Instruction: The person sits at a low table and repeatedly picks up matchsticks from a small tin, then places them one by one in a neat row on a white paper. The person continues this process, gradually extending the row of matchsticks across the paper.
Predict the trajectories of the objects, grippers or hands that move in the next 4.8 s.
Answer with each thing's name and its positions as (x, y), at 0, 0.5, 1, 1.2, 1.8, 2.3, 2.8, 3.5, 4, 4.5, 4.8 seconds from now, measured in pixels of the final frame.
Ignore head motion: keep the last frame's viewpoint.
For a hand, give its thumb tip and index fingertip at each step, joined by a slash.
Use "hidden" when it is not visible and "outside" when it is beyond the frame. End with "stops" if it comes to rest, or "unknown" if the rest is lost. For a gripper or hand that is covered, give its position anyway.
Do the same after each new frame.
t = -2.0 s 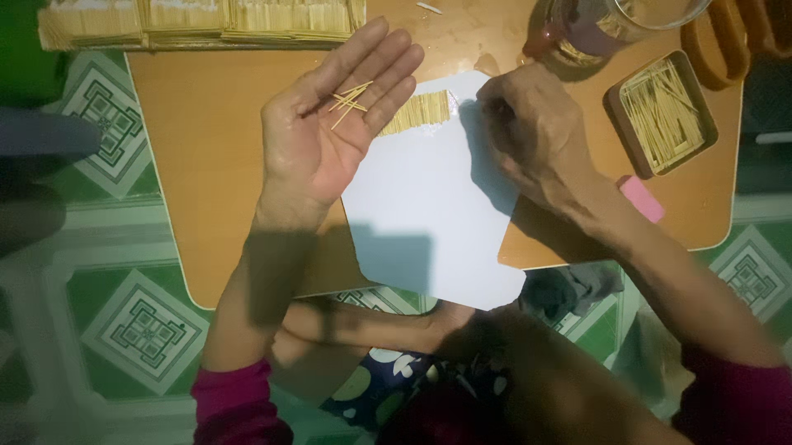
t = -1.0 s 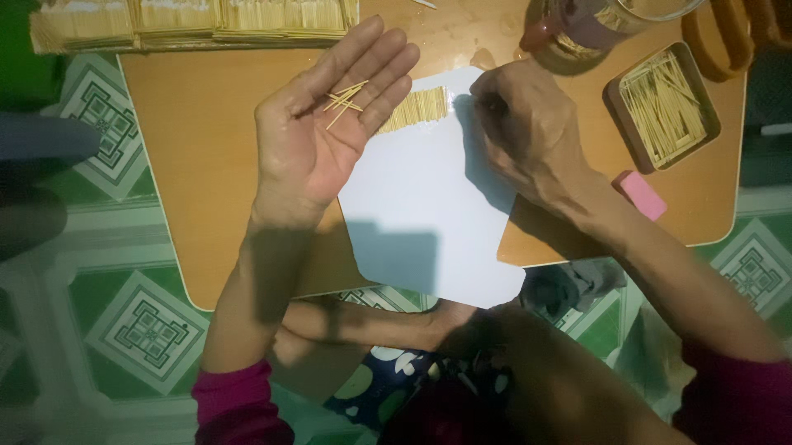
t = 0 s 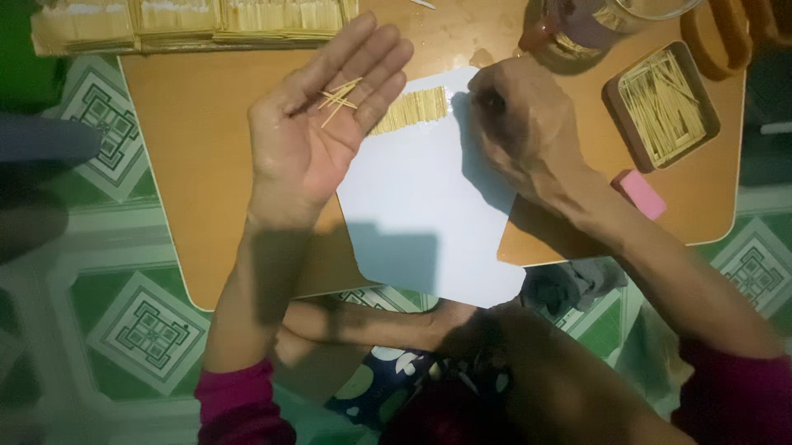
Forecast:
small bunch of matchsticks: (339, 99) (270, 72) (291, 78) (298, 81) (309, 87) (372, 120) (387, 133) (388, 132) (385, 131) (383, 130) (332, 99)
single matchstick: hidden hidden hidden hidden hidden hidden hidden hidden hidden (408, 116) (351, 76)
left hand: (324, 70)/(370, 26) (232, 28)/outside (259, 35)/outside (270, 41)/outside (286, 53)/(332, 7) (346, 68)/(415, 48) (373, 85)/(435, 71) (376, 82)/(438, 69) (376, 84)/(432, 69) (378, 90)/(430, 69) (313, 55)/(362, 19)
right hand: (491, 96)/(480, 108) (491, 96)/(487, 82) (492, 80)/(482, 95) (501, 103)/(479, 90) (449, 97)/(458, 109) (410, 108)/(409, 105) (412, 97)/(415, 102) (443, 81)/(431, 109) (452, 99)/(412, 98) (470, 88)/(423, 90) (504, 83)/(496, 78)

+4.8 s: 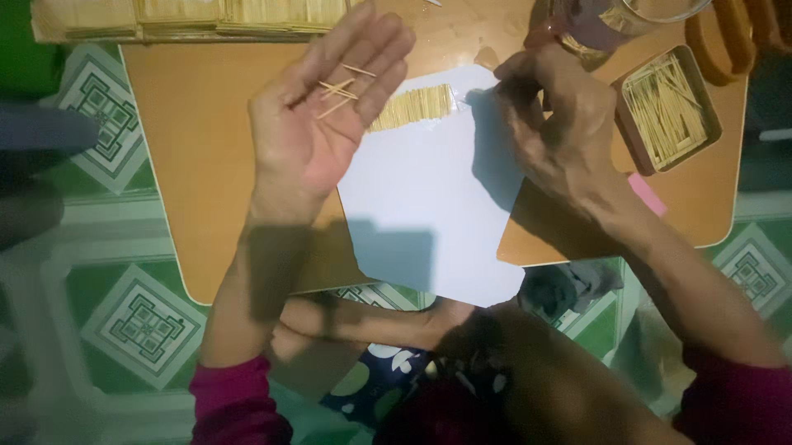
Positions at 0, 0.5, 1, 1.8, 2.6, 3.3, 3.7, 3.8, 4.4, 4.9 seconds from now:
small bunch of matchsticks: (338, 93) (335, 88) (333, 88) (332, 87) (329, 87) (321, 85) (275, 70) (279, 69) (309, 80) (376, 116)
single matchstick: (488, 90) (477, 99) (470, 98) (464, 96) (461, 94) hidden hidden hidden hidden hidden
single matchstick: (358, 70) (354, 67) (352, 66) (352, 67) (350, 65) (340, 63) (292, 40) (296, 41) (329, 56) (402, 103)
left hand: (319, 48)/(370, 13) (318, 44)/(363, 8) (313, 42)/(360, 10) (314, 41)/(360, 8) (310, 37)/(358, 5) (300, 41)/(347, 5) (241, 28)/outside (244, 25)/outside (283, 35)/(335, 2) (357, 66)/(426, 48)
right hand: (511, 81)/(503, 76) (488, 98)/(496, 96) (485, 97)/(491, 96) (495, 95)/(486, 93) (497, 95)/(484, 84) (486, 96)/(493, 84) (485, 89)/(484, 84) (475, 82)/(482, 87) (493, 89)/(504, 104) (466, 97)/(448, 78)

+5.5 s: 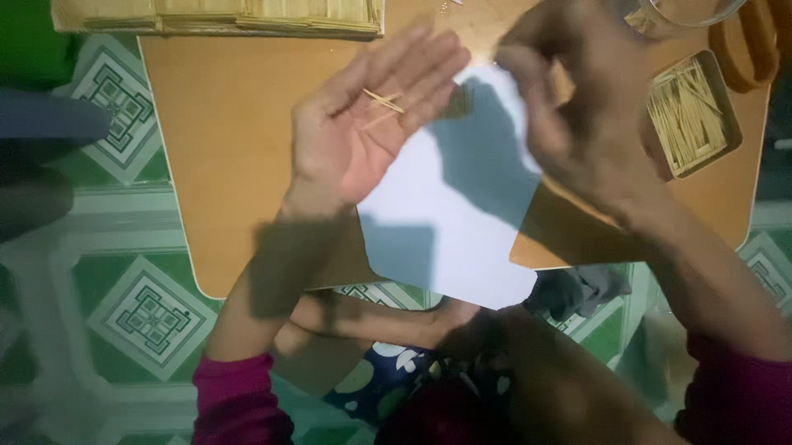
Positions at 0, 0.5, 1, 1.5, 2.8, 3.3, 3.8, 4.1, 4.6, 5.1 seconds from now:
small bunch of matchsticks: (384, 105) (346, 77) (346, 78) (347, 78) (346, 78) (348, 79) (354, 80) (375, 96) (390, 104) (390, 116)
single matchstick: (488, 63) (499, 97) (487, 93) (481, 95) (479, 97) hidden hidden hidden hidden hidden
left hand: (362, 52)/(430, 26) (316, 26)/outside (319, 27)/outside (320, 28)/outside (321, 29)/outside (322, 30)/(376, 0) (332, 37)/(386, 5) (356, 49)/(417, 18) (376, 56)/(446, 42) (385, 62)/(447, 43)
right hand: (505, 43)/(517, 57) (553, 124)/(528, 93) (515, 109)/(511, 99) (501, 94)/(502, 90) (501, 109)/(499, 99) (507, 80)/(505, 80) (481, 102)/(488, 101) (525, 69)/(511, 84) (414, 96)/(402, 102) (449, 89)/(411, 93)

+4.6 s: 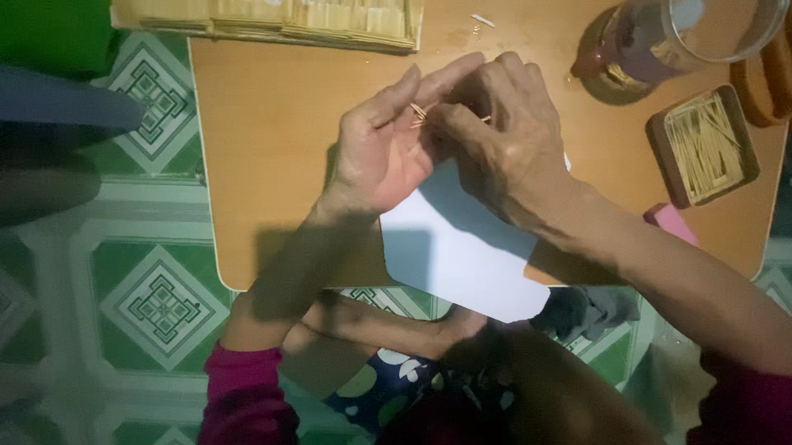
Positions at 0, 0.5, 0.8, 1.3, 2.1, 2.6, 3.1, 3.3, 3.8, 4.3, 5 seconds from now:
small bunch of matchsticks: (421, 116) (419, 127) (413, 121) (387, 95) (388, 97) (390, 97) (390, 97) (392, 99) (392, 99) (406, 110) (420, 127)
single matchstick: hidden (458, 87) (508, 88) (526, 127) (522, 122) (518, 117) (513, 117) (518, 115) (509, 107) hidden hidden
single matchstick: hidden hidden hidden (396, 87) (398, 88) (400, 88) (401, 89) (402, 90) (401, 91) (417, 102) (438, 127)
left hand: (413, 71)/(478, 62) (420, 77)/(478, 63) (409, 69)/(468, 51) (377, 45)/(424, 20) (379, 48)/(425, 20) (383, 49)/(427, 20) (384, 52)/(427, 22) (383, 48)/(428, 24) (385, 51)/(431, 22) (399, 59)/(452, 36) (420, 75)/(476, 63)
right hand: (444, 110)/(433, 114) (479, 105)/(444, 107) (528, 75)/(531, 84) (555, 124)/(553, 134) (552, 121)/(549, 130) (541, 118)/(546, 130) (538, 117)/(540, 123) (536, 121)/(544, 124) (537, 119)/(541, 119) (548, 106)/(550, 106) (456, 105)/(454, 121)

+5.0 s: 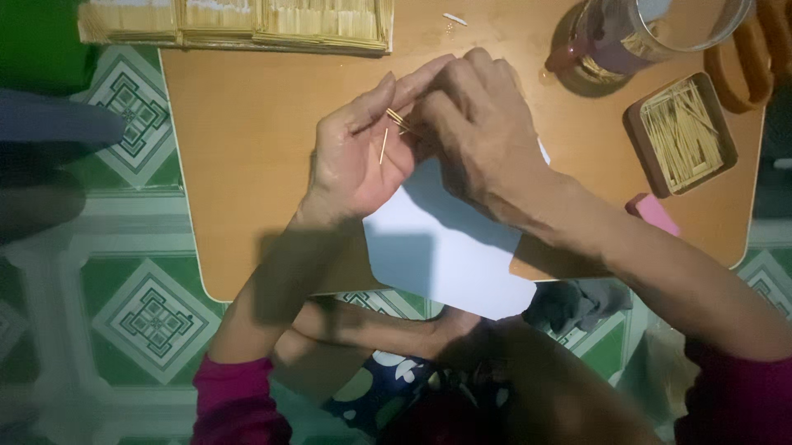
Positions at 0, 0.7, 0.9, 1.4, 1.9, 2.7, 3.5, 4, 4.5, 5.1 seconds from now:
small bunch of matchsticks: (394, 129) (372, 107) (370, 107) (372, 108) (374, 108) (375, 110) stops
single matchstick: (410, 129) (504, 104) (499, 105) (494, 108) (494, 111) (489, 109) (487, 109) (490, 108) (492, 104) hidden
left hand: (389, 77)/(447, 62) (359, 58)/(411, 33) (358, 57)/(409, 34) (363, 59)/(411, 33) (366, 59)/(411, 35) (370, 64)/(414, 37) (372, 66)/(413, 37) (372, 67)/(413, 36) (371, 65)/(414, 34) (373, 67)/(418, 39)
right hand: (426, 106)/(426, 122) (519, 110)/(520, 104) (514, 107)/(516, 103) (502, 110)/(512, 113) (507, 111)/(513, 117) (511, 107)/(508, 111) (517, 111)/(509, 106) (519, 108)/(517, 104) (533, 116)/(516, 100) (488, 115)/(497, 115)

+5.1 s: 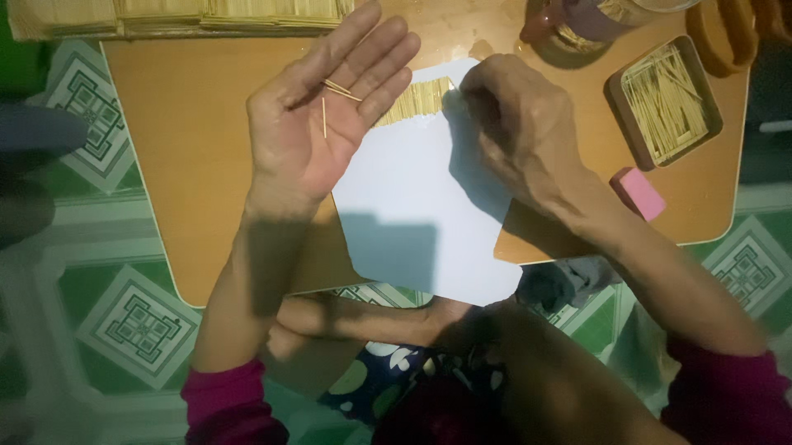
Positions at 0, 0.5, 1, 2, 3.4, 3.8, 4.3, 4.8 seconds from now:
small bunch of matchsticks: (337, 100) (359, 113) (356, 115) (334, 98) stops
single matchstick: hidden (371, 110) (389, 98) (474, 93) (468, 90) stops
left hand: (326, 49)/(375, 15) (334, 54)/(412, 35) (343, 62)/(406, 36) (318, 47)/(371, 12) (326, 52)/(378, 14) stops
right hand: (458, 96)/(468, 94) (391, 97)/(391, 96) (417, 88)/(407, 94) (504, 77)/(508, 91) (503, 80)/(496, 93) (495, 80)/(495, 92) (495, 95)/(489, 88) (504, 88)/(494, 91)

